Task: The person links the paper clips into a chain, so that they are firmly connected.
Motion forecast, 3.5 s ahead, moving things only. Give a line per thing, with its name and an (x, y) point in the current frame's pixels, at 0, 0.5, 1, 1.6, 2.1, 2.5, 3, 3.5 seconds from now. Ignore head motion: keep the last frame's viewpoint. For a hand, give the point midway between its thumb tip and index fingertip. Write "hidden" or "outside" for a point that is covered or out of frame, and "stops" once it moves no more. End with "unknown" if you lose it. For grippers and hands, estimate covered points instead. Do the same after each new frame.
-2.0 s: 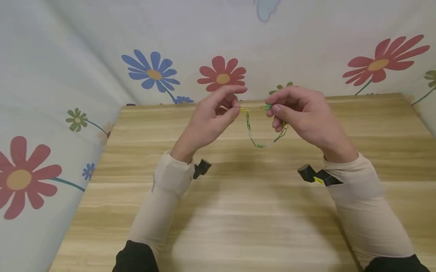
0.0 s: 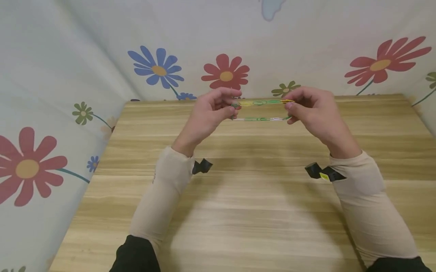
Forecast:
chain of colored paper clips: (262, 110) (260, 108) (261, 115) (262, 119) (256, 102) (270, 109) (280, 124) (277, 126)
left hand: (234, 103) (230, 99) (243, 115) (238, 111) (225, 97) (247, 107) (270, 140) (265, 133)
right hand: (277, 105) (279, 105) (277, 103) (273, 107) (277, 103) (287, 94) (269, 107) (273, 111)

